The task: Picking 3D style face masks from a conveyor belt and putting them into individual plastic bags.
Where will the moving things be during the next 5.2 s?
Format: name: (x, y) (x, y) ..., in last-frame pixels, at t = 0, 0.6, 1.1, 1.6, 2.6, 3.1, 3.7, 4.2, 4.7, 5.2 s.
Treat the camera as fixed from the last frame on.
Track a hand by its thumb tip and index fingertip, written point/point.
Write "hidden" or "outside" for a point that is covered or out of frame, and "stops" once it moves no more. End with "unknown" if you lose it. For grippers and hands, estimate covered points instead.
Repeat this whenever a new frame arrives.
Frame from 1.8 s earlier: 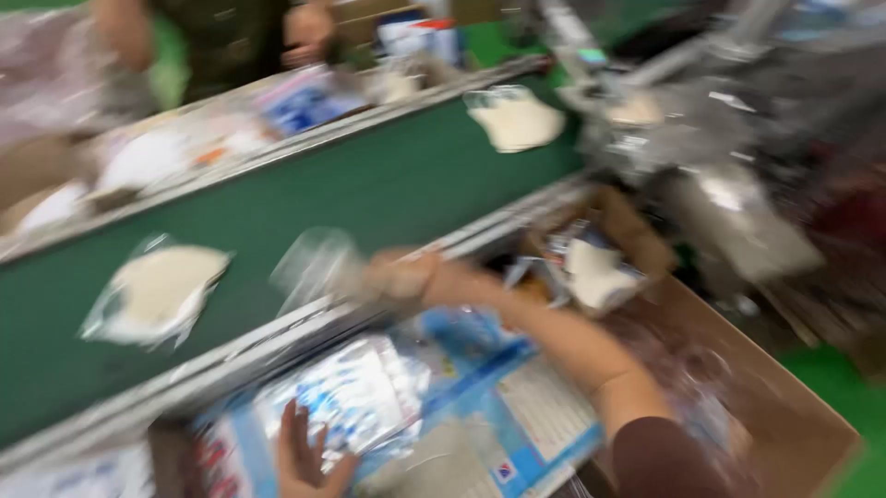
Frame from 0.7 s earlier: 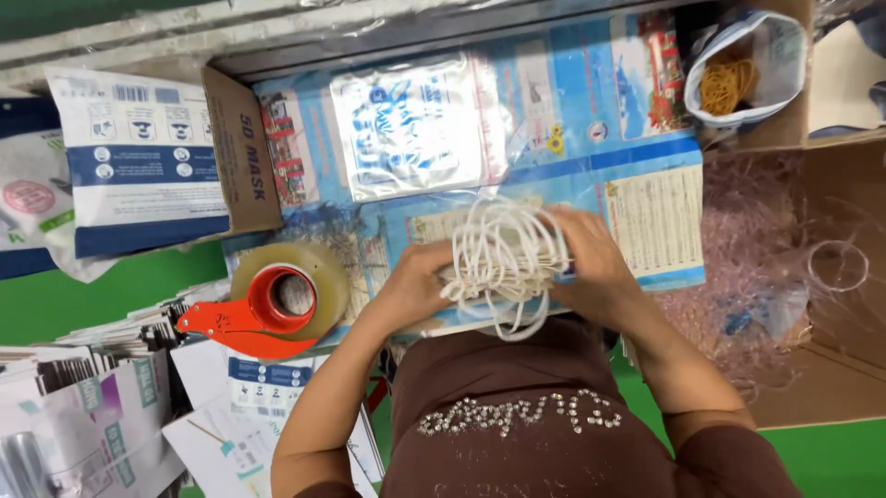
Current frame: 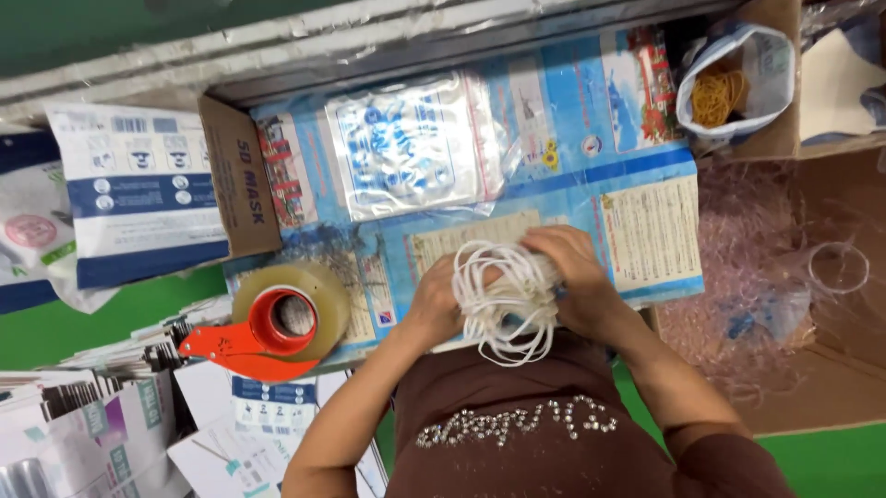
stack of cream face masks: (505, 295) (520, 284) (519, 135) (539, 242) (514, 304) (487, 294) (507, 283) (534, 285) (543, 292) (513, 334)
clear printed plastic bag: (415, 145) (415, 145) (409, 141) (480, 245) (488, 305) (492, 293) (508, 276) (527, 276) (536, 281) (513, 320)
left hand: (503, 304)/(503, 270) (494, 261)/(496, 243) (436, 134)/(433, 129) (471, 260)/(444, 207) (510, 327)/(503, 296) (514, 314)/(515, 285) (497, 291)/(476, 283) (507, 299)/(490, 287) (507, 289)/(512, 269) (503, 288)/(487, 221)
right hand: (511, 292)/(516, 243) (516, 256)/(512, 210) (506, 166)/(520, 132) (517, 258)/(521, 219) (516, 315)/(508, 287) (507, 306)/(504, 289) (588, 250)/(605, 215) (600, 244)/(600, 233) (667, 208)/(629, 219) (497, 247)/(486, 214)

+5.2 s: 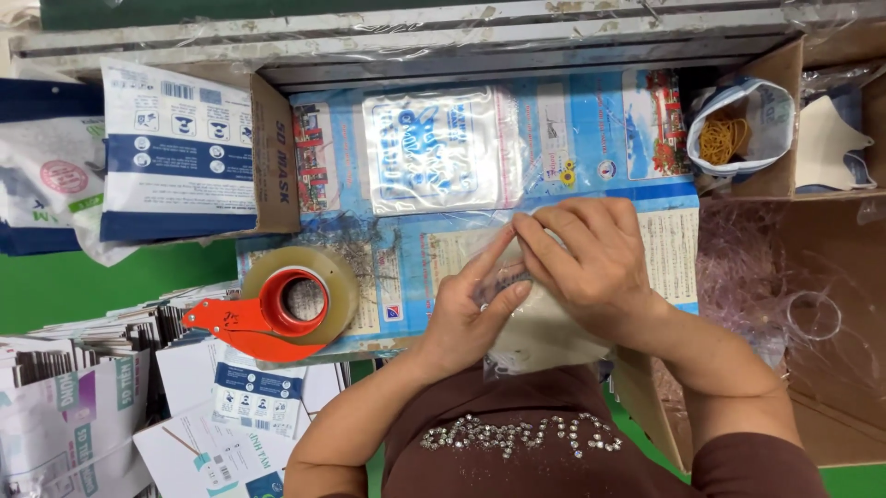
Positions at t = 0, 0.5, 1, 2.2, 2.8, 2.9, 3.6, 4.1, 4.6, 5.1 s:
stack of cream face masks: (543, 329) (529, 308) (557, 346) outside hidden hidden hidden hidden hidden hidden
clear printed plastic bag: (540, 318) (521, 302) (550, 336) outside hidden hidden hidden hidden hidden hidden
stack of cream face masks: hidden hidden hidden outside outside (548, 59) (577, 230) (532, 256) (519, 299) (524, 306)
left hand: (526, 290)/(514, 226) (493, 279)/(509, 245) (519, 296)/(540, 266) (298, 135)/(254, 103) (472, 205)/(429, 144) (501, 186)/(458, 120) (479, 302)/(505, 193) (484, 259)/(500, 225) (511, 296)/(514, 264) (520, 310)/(526, 290)
right hand: (527, 249)/(524, 216) (857, 269)/(846, 267) (599, 300)/(588, 271) outside outside (605, 96)/(599, 54) (578, 270)/(579, 228) (540, 288)/(536, 238) (516, 293)/(525, 243) (522, 292)/(524, 247)

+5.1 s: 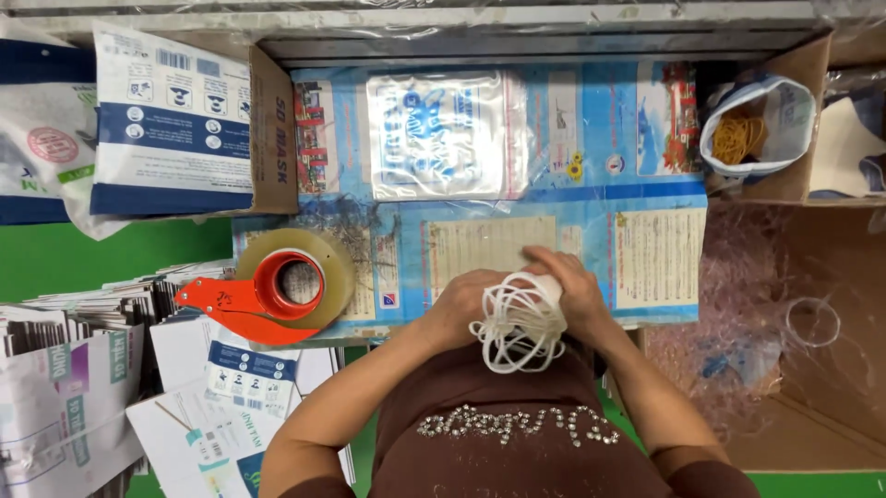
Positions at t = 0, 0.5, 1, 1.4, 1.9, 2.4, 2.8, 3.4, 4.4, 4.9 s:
stack of cream face masks: (522, 318) (663, 287) (549, 272) (579, 214) (570, 151) (578, 248) (541, 304) (546, 302) (559, 318) (588, 343)
clear printed plastic bag: (446, 136) (446, 136) (446, 136) (446, 136) (445, 142) (511, 257) (508, 305) (533, 292) (545, 308) (573, 333)
left hand: (518, 321)/(526, 302) (480, 299)/(514, 261) (525, 293)/(527, 262) (517, 210)/(516, 191) (488, 136)/(486, 131) (508, 267)/(493, 212) (552, 341)/(557, 283) (527, 275)/(512, 264) (523, 274)/(535, 248) (542, 299)/(554, 275)
right hand: (520, 301)/(526, 256) (537, 309)/(535, 255) (533, 283)/(545, 252) (549, 221)/(551, 197) (544, 178)/(557, 146) (537, 267)/(544, 239) (534, 317)/(513, 305) (596, 271)/(606, 265) outside/(877, 315) (613, 312)/(604, 273)

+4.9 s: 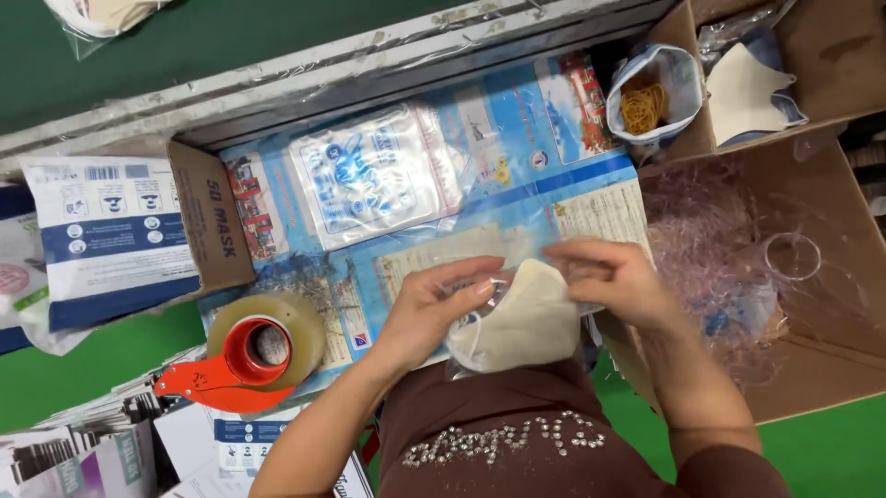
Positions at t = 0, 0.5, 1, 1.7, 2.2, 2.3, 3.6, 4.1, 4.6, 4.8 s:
stack of cream face masks: (519, 321) (501, 351) (494, 278) outside outside outside hidden hidden hidden hidden
clear printed plastic bag: (512, 315) (500, 350) (488, 277) outside outside outside hidden hidden hidden hidden
stack of cream face masks: hidden hidden hidden outside (438, 125) (456, 195) (467, 254) (501, 292) (506, 254) (491, 246)
left hand: (489, 290)/(501, 264) (437, 320)/(454, 327) (432, 275)/(434, 263) (379, 226)/(376, 205) (425, 200)/(390, 138) (455, 217)/(440, 189) (472, 304)/(472, 273) (492, 297)/(488, 261) (475, 268)/(478, 250) (485, 274)/(481, 242)
right hand: (574, 286)/(555, 251) (564, 289)/(553, 292) (570, 202)/(571, 176) outside (505, 138)/(497, 87) (497, 231)/(489, 165) (485, 293)/(476, 247) (490, 280)/(492, 236) (546, 260)/(537, 231) (478, 283)/(460, 263)

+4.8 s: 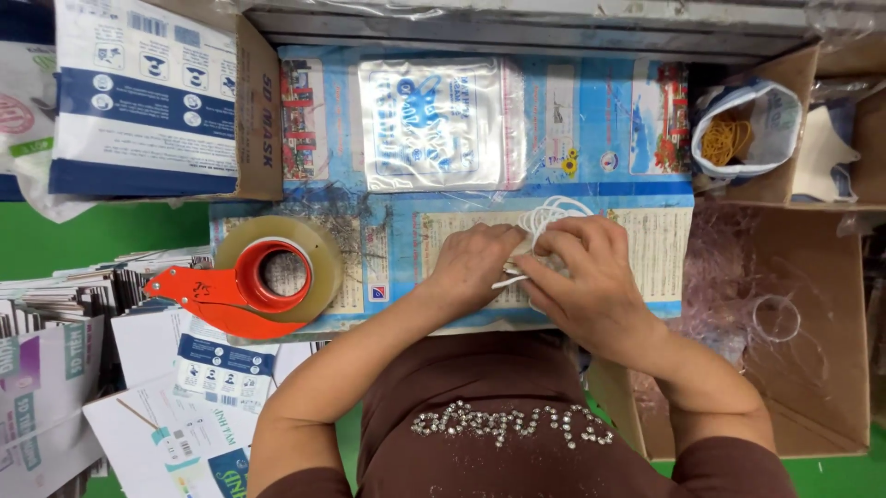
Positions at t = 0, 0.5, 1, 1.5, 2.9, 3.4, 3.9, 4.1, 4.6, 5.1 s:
stack of cream face masks: (543, 246) (566, 247) (554, 259) (567, 257) (510, 236) (619, 104) (614, 123) (630, 122) (647, 126) (647, 126)
single cream face mask: hidden (626, 232) (613, 232) (707, 204) (595, 108) (743, 322) (844, 163) (831, 145) (842, 160) (842, 160)
left hand: (518, 271)/(522, 238) (531, 265)/(528, 255) (537, 283)/(539, 276) (578, 291)/(578, 287) (515, 279)/(512, 245) (626, 131)/(622, 85) (620, 137)/(606, 93) (633, 141)/(609, 71) (568, 255)/(568, 247) (587, 266)/(595, 261)
right hand: (530, 283)/(522, 259) (697, 186)/(684, 175) (624, 255)/(647, 166) (779, 217)/(790, 194) (623, 137)/(625, 118) (752, 351)/(749, 328) outside (880, 179)/outside (601, 242)/(602, 214) outside

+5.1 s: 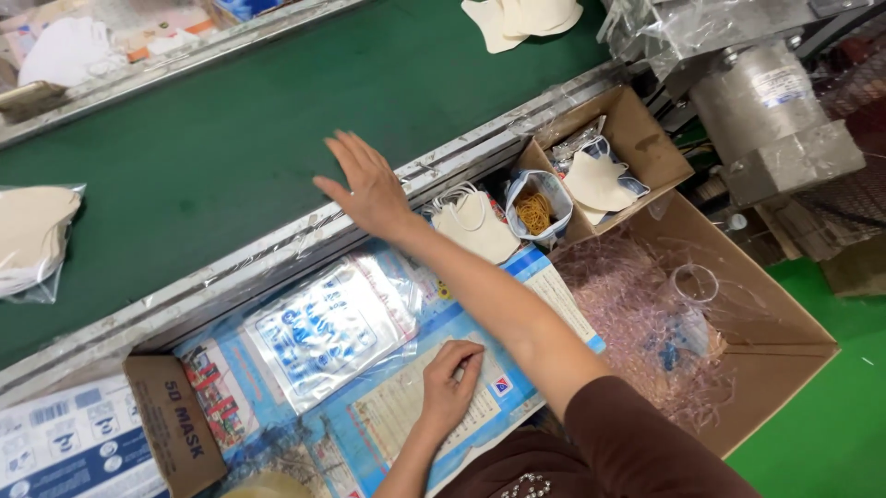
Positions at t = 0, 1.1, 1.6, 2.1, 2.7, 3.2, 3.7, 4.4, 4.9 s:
stack of cream face masks: (526, 19) (526, 19) (526, 19) (401, 27) (342, 391) (451, 423) (393, 421) (425, 437) (323, 305)
left hand: (478, 357)/(480, 349) (478, 361)/(481, 353) (476, 358)/(479, 351) (472, 358)/(476, 349) (370, 401)/(345, 374) (261, 436)/(366, 394) (415, 419)/(394, 387) (436, 434)/(420, 418) (330, 315)/(317, 308)
right hand: (314, 187)/(321, 149) (324, 191)/(326, 156) (359, 136)/(367, 51) (436, 57)/(436, 36) (427, 398)/(400, 335) (427, 396)/(415, 369) (416, 406)/(398, 374) (437, 433)/(418, 397) (369, 312)/(368, 280)

